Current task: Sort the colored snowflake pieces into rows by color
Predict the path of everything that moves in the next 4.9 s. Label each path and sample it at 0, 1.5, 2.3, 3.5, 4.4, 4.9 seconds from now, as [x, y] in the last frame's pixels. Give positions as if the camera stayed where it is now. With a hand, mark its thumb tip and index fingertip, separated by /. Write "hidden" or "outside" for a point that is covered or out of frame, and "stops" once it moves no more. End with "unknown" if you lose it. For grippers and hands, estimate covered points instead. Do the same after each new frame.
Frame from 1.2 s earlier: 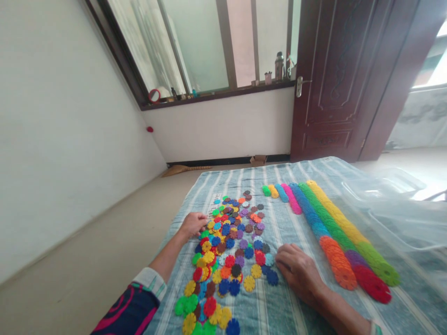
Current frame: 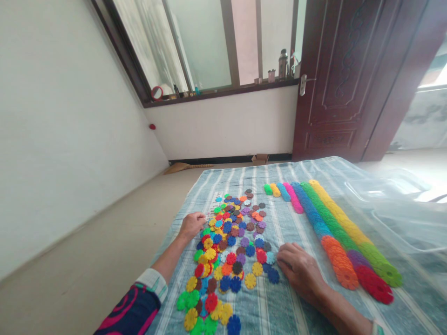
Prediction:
green snowflake piece: [206, 233] hidden [232, 222] [271, 267] stops
green snowflake piece: [192, 299] [192, 299] [192, 299] [192, 299] [201, 286] [206, 281]
left hand: [205, 220]/[206, 221] [218, 214]/[219, 212] [231, 228]/[232, 226] [189, 277]/[192, 276] [200, 291]/[199, 292] [207, 284]/[200, 290]
right hand: [278, 258]/[279, 268] [279, 259]/[280, 269] [278, 257]/[277, 265] [271, 266]/[270, 270] [271, 270]/[271, 274] [270, 268]/[269, 274]

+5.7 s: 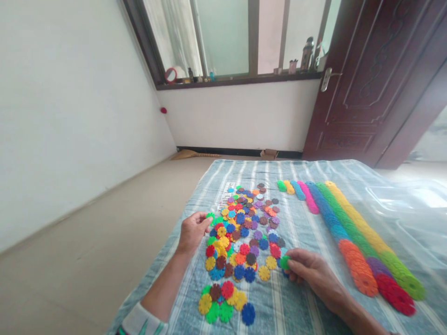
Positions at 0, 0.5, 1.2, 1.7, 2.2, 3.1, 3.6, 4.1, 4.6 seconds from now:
green snowflake piece: [285, 262] [283, 261] [283, 261] [283, 262] [287, 252] [280, 206] [282, 191] [285, 199] [281, 184]
green snowflake piece: [210, 218] [214, 213] [216, 215] [217, 215] [217, 215] stops
left hand: [213, 217]/[211, 217] [217, 214]/[215, 214] [218, 216]/[217, 215] [218, 216]/[217, 215] stops
right hand: [285, 262]/[283, 266] [285, 260]/[283, 262] [286, 262]/[283, 265] [286, 261]/[283, 264] [289, 252]/[287, 257] [281, 207]/[283, 209] [283, 194]/[285, 193] [287, 201]/[286, 200] [286, 188]/[283, 186]

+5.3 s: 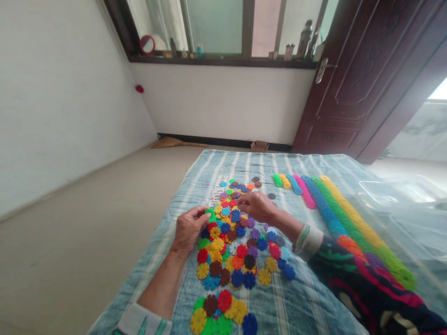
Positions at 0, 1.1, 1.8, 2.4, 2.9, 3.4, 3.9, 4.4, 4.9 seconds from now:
green snowflake piece: [210, 214] [277, 180] [279, 184] stops
green snowflake piece: hidden [211, 219] [211, 219] [209, 212] [212, 213] [215, 213] [269, 184] [278, 182] [280, 186]
left hand: [211, 214]/[210, 209] [209, 220]/[209, 219] [212, 221]/[208, 222] [211, 213]/[208, 209] [211, 214]/[210, 210] [215, 215]/[211, 213] [210, 210]/[208, 210] [206, 211]/[206, 211] [204, 213]/[205, 215]
right hand: [241, 206]/[238, 208] [281, 183]/[279, 183] [250, 202]/[248, 204] [239, 223]/[239, 224] [234, 219]/[233, 225] [213, 216]/[214, 214] [271, 184]/[268, 183] [280, 184]/[278, 184] [230, 238]/[232, 238]

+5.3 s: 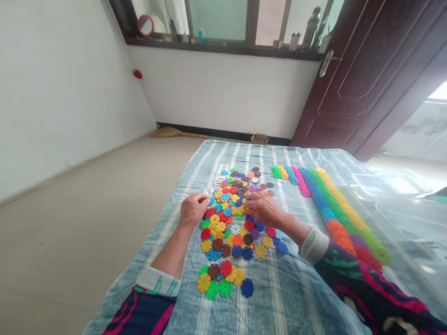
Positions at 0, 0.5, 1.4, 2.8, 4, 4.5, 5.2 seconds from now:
left hand: [208, 199]/[209, 201] [211, 200]/[210, 203] [215, 205]/[213, 205] [227, 237]/[230, 236] [242, 227]/[241, 236] [257, 232]/[257, 245] [239, 243]/[238, 247]
right hand: [246, 212]/[245, 212] [231, 239]/[234, 235] [245, 256]/[246, 255] [276, 254]/[269, 253] [261, 230]/[257, 238] [259, 232]/[255, 239] [266, 229]/[263, 236]

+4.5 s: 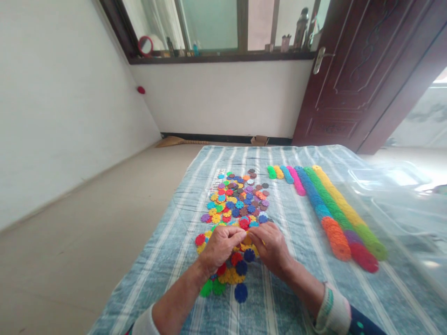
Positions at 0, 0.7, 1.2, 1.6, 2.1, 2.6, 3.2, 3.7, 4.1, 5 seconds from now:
yellow snowflake piece: [247, 238] [254, 233] [248, 235] [250, 232] [280, 174] stops
yellow snowflake piece: hidden hidden hidden hidden [260, 239] [260, 239] [258, 245] [256, 250] [256, 249] [244, 223]
left hand: [248, 233]/[249, 246] [233, 245]/[232, 248] [248, 234]/[252, 236] [254, 236]/[256, 232] [225, 218]/[226, 217] [226, 234]/[227, 239] [223, 251]/[224, 249] [224, 242]/[221, 245] [233, 228]/[236, 230] [245, 223]/[237, 223]
right hand: [250, 233]/[248, 240] [258, 229]/[255, 237] [252, 231]/[250, 241] [253, 232]/[251, 237] [282, 174]/[281, 175] [278, 182]/[279, 184] [264, 241]/[267, 243] [259, 247]/[258, 249] [259, 247]/[258, 249] [246, 224]/[250, 227]

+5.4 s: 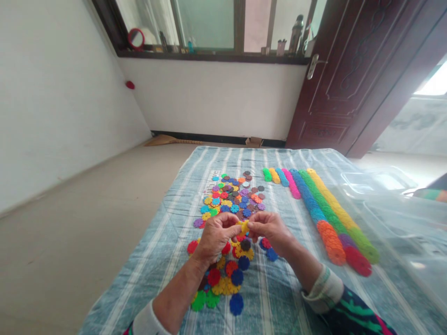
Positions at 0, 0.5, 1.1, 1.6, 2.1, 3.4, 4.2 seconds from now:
yellow snowflake piece: [244, 227] [243, 222] [279, 177] [275, 181] stops
yellow snowflake piece: [243, 227] [243, 221] [279, 177] [274, 180] stops
yellow snowflake piece: hidden hidden [217, 235] [217, 235] [217, 235] [219, 232] [224, 229]
left hand: [245, 226]/[240, 226] [242, 225]/[247, 222] [215, 210]/[215, 211] [206, 235]/[205, 239] [206, 240]/[206, 238] [207, 229]/[210, 229] [226, 223]/[221, 225]
right hand: [246, 224]/[249, 229] [243, 223]/[243, 230] [280, 178]/[280, 180] [276, 181]/[277, 182] [230, 227]/[234, 230] [223, 236]/[225, 235] [225, 231]/[225, 234]

